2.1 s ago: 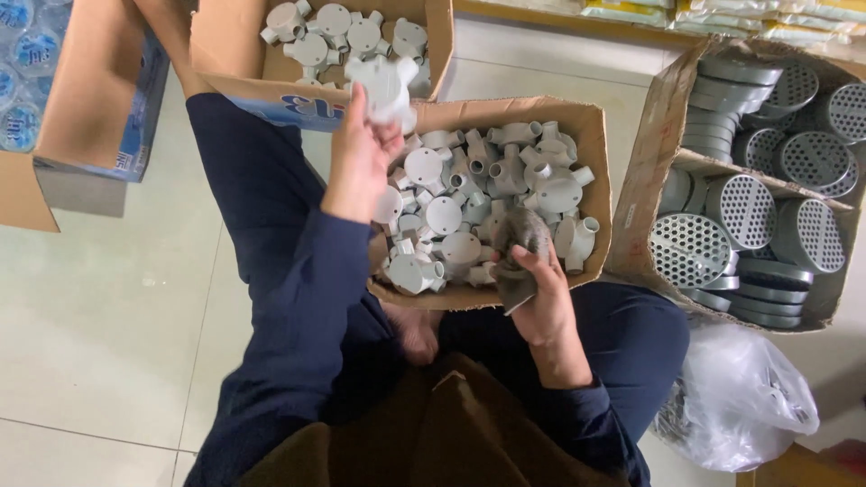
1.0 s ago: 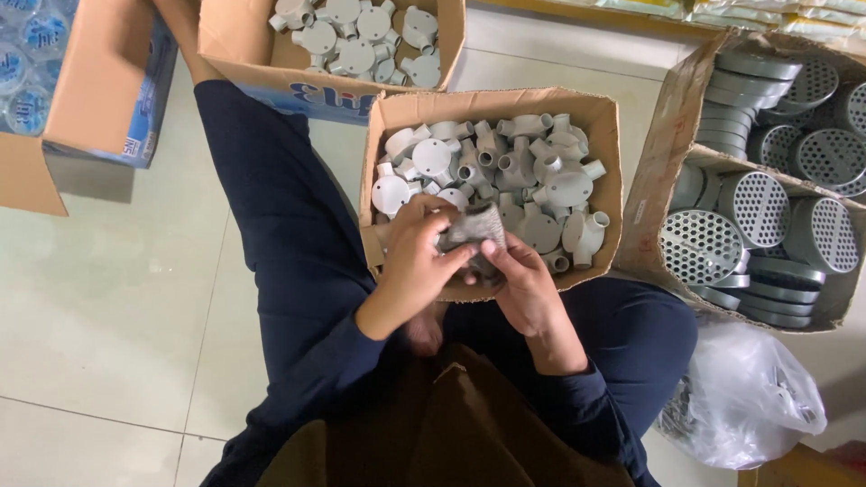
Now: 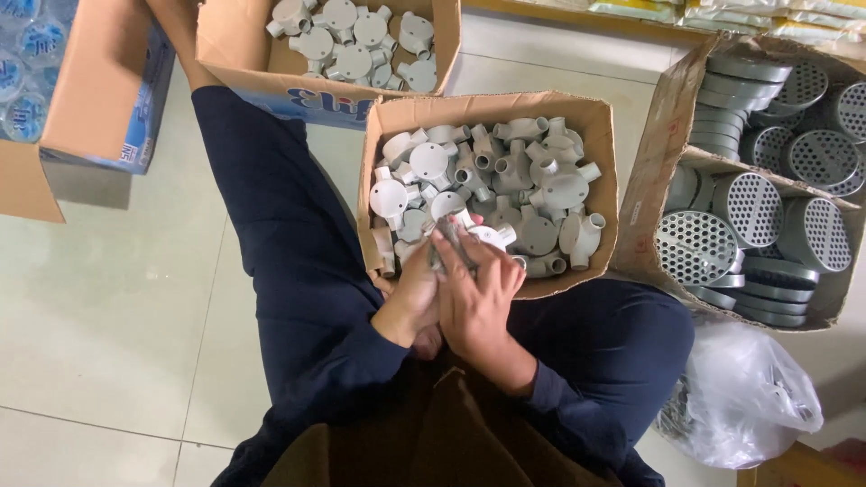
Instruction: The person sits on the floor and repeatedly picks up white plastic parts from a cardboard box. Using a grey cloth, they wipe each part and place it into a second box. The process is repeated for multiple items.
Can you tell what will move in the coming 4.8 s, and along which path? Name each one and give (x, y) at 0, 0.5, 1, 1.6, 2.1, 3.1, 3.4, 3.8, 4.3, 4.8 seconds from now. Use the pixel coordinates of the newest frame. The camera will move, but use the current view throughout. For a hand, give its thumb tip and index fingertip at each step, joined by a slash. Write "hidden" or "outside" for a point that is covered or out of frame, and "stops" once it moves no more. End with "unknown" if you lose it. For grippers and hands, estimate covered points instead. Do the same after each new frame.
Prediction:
grey cloth: (451, 241) (458, 260) (492, 234) (458, 267) (496, 258) (504, 215) (470, 242) (453, 271) (501, 250) (490, 236)
white plastic junction box: (474, 243) (461, 240) (461, 255) (454, 236) (444, 244) (463, 262) (474, 252) (476, 241) (461, 231) (460, 258)
left hand: (451, 226)/(477, 222) (427, 215)/(452, 209) (449, 225)/(474, 201) (405, 209)/(449, 209) (386, 205)/(435, 203) (453, 238)/(476, 208) (442, 231)/(477, 214) (426, 230)/(428, 214) (470, 249)/(465, 199) (475, 262)/(471, 237)
right hand: (472, 241)/(471, 212) (447, 284)/(447, 249) (481, 257)/(478, 214) (452, 288)/(445, 262) (495, 253)/(474, 246) (500, 243)/(493, 220) (469, 275)/(466, 248) (460, 292)/(451, 271) (513, 264)/(497, 245) (497, 259)/(485, 244)

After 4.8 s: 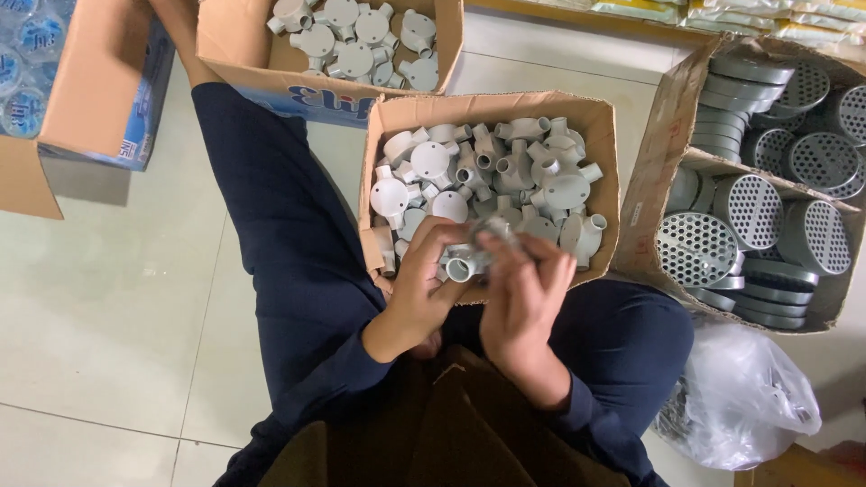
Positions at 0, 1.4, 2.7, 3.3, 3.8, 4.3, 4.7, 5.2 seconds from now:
grey cloth: (494, 238) (501, 287) (515, 247) (508, 224) (526, 240) (517, 240) (547, 237) (473, 234)
white plastic junction box: (463, 260) (473, 240) (385, 53) (408, 71) stops
white plastic junction box: hidden hidden (422, 257) (422, 257) (425, 255) (426, 254) (454, 252) (462, 236)
left hand: (478, 264)/(475, 239) (470, 261)/(466, 205) (355, 41)/(370, 44) (507, 253)/(500, 232) (455, 257)/(431, 227) (444, 273)/(421, 247) (460, 242)/(439, 234) (446, 209)/(478, 206)
right hand: (500, 261)/(489, 246) (509, 256)/(490, 252) (519, 246)/(508, 220) (522, 225)/(511, 217) (527, 228)/(513, 221) (549, 218)/(510, 231) (590, 226)/(552, 214) (465, 251)/(476, 203)

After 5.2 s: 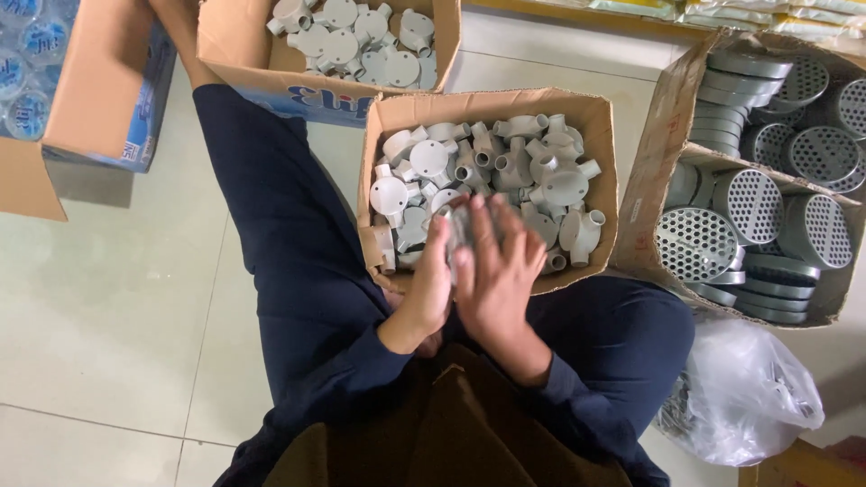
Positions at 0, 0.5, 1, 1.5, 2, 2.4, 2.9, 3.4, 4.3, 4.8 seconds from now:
grey cloth: (468, 231) (468, 242) (476, 260) (460, 281) (518, 251) (527, 250) (552, 240) (533, 256) (505, 258) (498, 268)
white plastic junction box: (457, 233) (469, 236) (485, 249) (478, 236) (455, 235) (480, 253) (463, 245) (490, 233) (464, 244) (452, 252)
left hand: (441, 206)/(474, 203) (434, 208)/(475, 205) (439, 230)/(494, 224) (434, 212)/(480, 200) (435, 206)/(464, 190) (455, 223)/(480, 208) (439, 223)/(454, 207) (486, 248)/(476, 212) (435, 225)/(479, 212) (452, 240)/(459, 211)
right hand: (460, 248)/(471, 200) (455, 266)/(457, 226) (458, 282)/(462, 243) (443, 305)/(445, 277) (494, 284)/(491, 258) (525, 271)/(527, 230) (578, 217)/(557, 217) (488, 263)/(522, 236) (490, 275)/(496, 242) (504, 266)/(491, 274)

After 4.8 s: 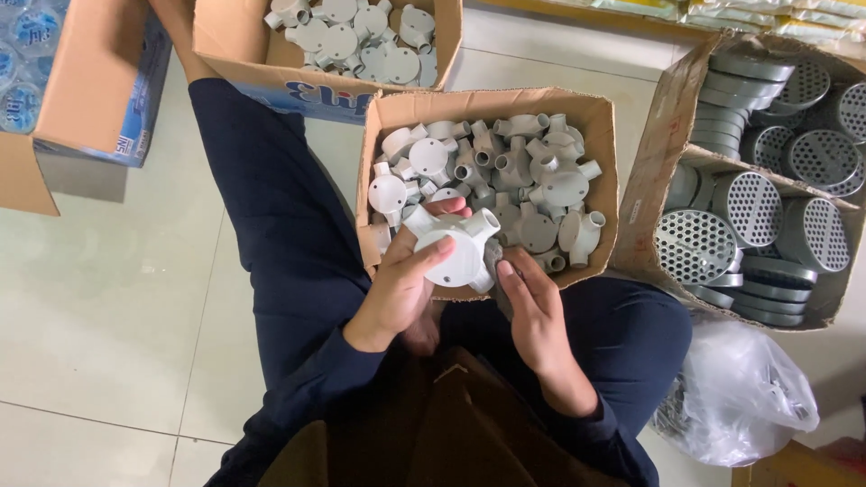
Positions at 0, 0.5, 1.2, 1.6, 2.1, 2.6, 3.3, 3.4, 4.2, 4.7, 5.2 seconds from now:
grey cloth: (498, 268) (539, 233) (498, 256) (528, 259) (522, 250) (501, 251) (514, 248) (485, 272) (555, 256) (578, 256) (564, 240)
white plastic junction box: (452, 253) (462, 238) (456, 229) (466, 263) (476, 271) (463, 268) (474, 253) (462, 244) (387, 47) (393, 61) (393, 61)
white plastic junction box: (566, 187) (566, 187) (566, 187) (566, 187) (566, 187) (566, 187) (566, 187) (566, 187) (566, 187) (568, 183) (498, 192)
left hand: (451, 240)/(458, 211) (470, 249)/(466, 221) (464, 243)/(451, 210) (462, 265)/(472, 239) (467, 262)/(480, 232) (449, 251)/(482, 247) (448, 233)/(477, 230) (435, 225)/(481, 225) (401, 48)/(372, 18) (560, 191)/(551, 160) (495, 188)/(476, 162)
right hand: (504, 266)/(490, 274) (542, 252)/(539, 240) (495, 270)/(488, 255) (524, 272)/(510, 263) (487, 260)/(507, 236) (469, 268)/(491, 245) (523, 254)/(499, 230) (507, 261)/(484, 242) (577, 242)/(553, 231) (617, 239)/(576, 239) (593, 231)/(571, 212)

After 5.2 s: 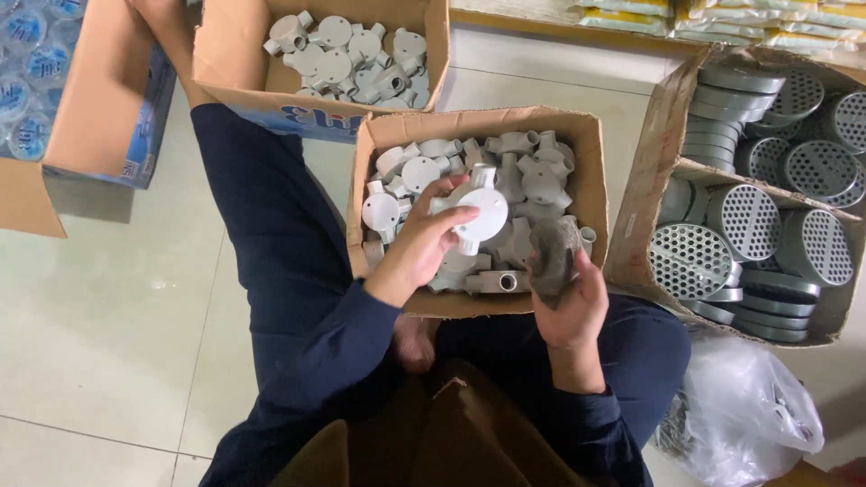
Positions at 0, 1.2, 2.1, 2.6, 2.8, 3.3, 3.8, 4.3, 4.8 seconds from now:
grey cloth: (553, 257) (438, 292) (465, 285) (510, 261) (478, 276) (448, 264) (451, 262) (482, 267) (501, 260)
white plastic junction box: (478, 214) (428, 244) (412, 258) (460, 255) (446, 244) (456, 253) (442, 252) (433, 265) (424, 254)
left hand: (481, 207)/(464, 181) (408, 222)/(428, 200) (406, 213)/(441, 207) (431, 219)/(448, 208) (450, 240)/(460, 213) (432, 243)/(454, 236) (442, 243)/(466, 227) (413, 239)/(446, 236) (419, 239)/(448, 228)
right hand: (582, 248)/(560, 229) (432, 309)/(424, 290) (456, 306)/(455, 272) (474, 277)/(497, 230) (441, 281)/(476, 250) (449, 288)/(454, 266) (449, 287)/(450, 275) (494, 271)/(486, 258) (508, 257)/(498, 250)

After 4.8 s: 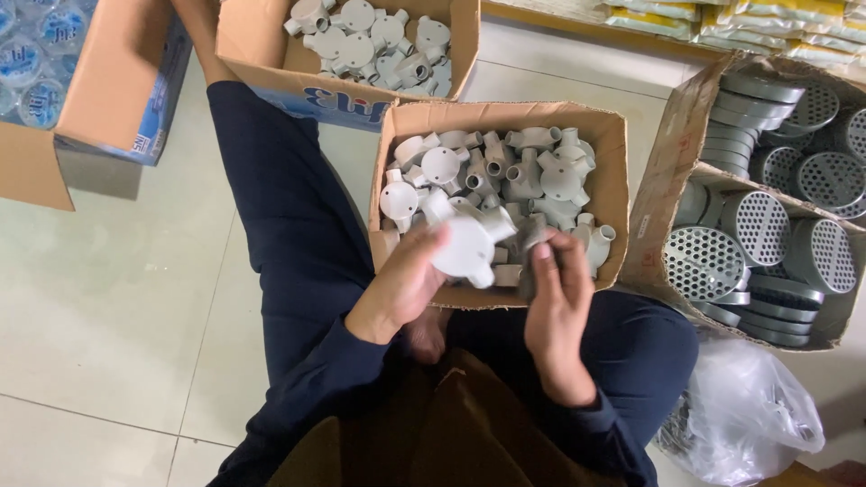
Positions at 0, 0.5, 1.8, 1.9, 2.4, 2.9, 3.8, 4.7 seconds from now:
grey cloth: (533, 254) (505, 288) (560, 252) (572, 247) (558, 250) (553, 248) (506, 232) (506, 279)
white plastic junction box: (461, 245) (479, 258) (374, 88) (366, 63) (362, 45) stops
white plastic junction box: (461, 214) (461, 214) (461, 214) (461, 214) (461, 214) (458, 216) (474, 264) (471, 238)
left hand: (454, 230)/(480, 221) (486, 272)/(489, 234) (373, 97)/(369, 82) (366, 64)/(363, 57) (441, 127)/(440, 124) (466, 234)/(459, 197) (467, 216)/(483, 208) (443, 202)/(477, 198)
right hand: (540, 252)/(531, 244) (519, 265)/(504, 270) (579, 241)/(564, 235) (589, 234)/(572, 225) (579, 233)/(562, 226) (577, 231)/(561, 227) (505, 239)/(488, 205) (499, 284)/(472, 278)

